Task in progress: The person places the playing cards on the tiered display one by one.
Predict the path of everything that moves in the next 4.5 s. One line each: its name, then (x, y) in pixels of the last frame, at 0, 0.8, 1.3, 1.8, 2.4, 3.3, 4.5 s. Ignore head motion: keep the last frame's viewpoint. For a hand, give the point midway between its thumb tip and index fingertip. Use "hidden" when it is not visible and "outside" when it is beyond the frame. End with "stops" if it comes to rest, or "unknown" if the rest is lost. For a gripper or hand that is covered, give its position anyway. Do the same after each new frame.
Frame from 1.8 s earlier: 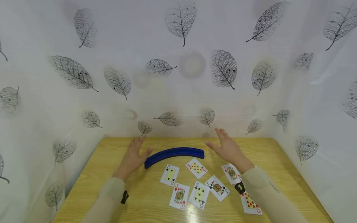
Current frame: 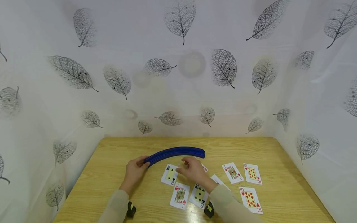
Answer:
two of spades playing card: (171, 175) (170, 174) (171, 174) (171, 172) (171, 171) (167, 161) (157, 151)
right hand: (178, 165) (175, 174) (175, 173) (175, 170) (176, 165) (171, 159) (160, 147)

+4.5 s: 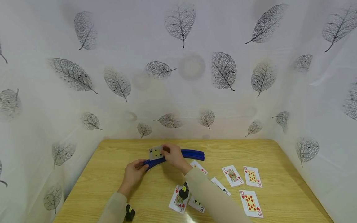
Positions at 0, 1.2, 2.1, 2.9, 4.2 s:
right hand: (160, 150) (156, 150) (162, 148) (189, 156) (199, 169)

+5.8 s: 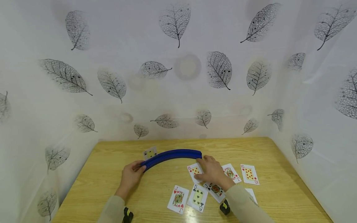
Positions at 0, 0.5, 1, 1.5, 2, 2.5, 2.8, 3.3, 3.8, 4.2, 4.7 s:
nine of diamonds playing card: (195, 172) (196, 172) (196, 172) (190, 164) (180, 161) (170, 161) (164, 161) (157, 159) (155, 158) stops
right hand: (196, 169) (196, 169) (196, 165) (193, 158) (183, 156) (173, 156) (168, 156) (161, 155) (158, 154) (157, 155) (155, 156)

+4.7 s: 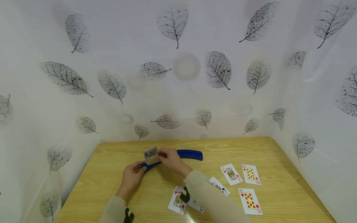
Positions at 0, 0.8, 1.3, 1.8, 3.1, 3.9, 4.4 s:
right hand: (155, 156) (154, 157) (155, 156) (157, 156) (178, 165) (191, 179) (189, 190)

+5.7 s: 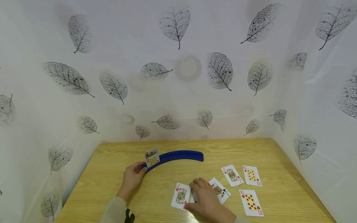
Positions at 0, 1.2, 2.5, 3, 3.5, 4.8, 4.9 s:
jack of hearts playing card: (181, 196) (181, 177) (171, 153) (168, 150) stops
right hand: (187, 197) (186, 172) (174, 148) (171, 146) stops

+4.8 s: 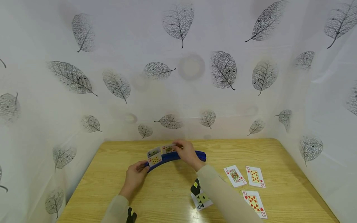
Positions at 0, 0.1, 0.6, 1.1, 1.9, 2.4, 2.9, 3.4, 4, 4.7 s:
right hand: (172, 145) (172, 145) (171, 145) (173, 143) (179, 144) (188, 151) (193, 167) (199, 184) (199, 196) (199, 198)

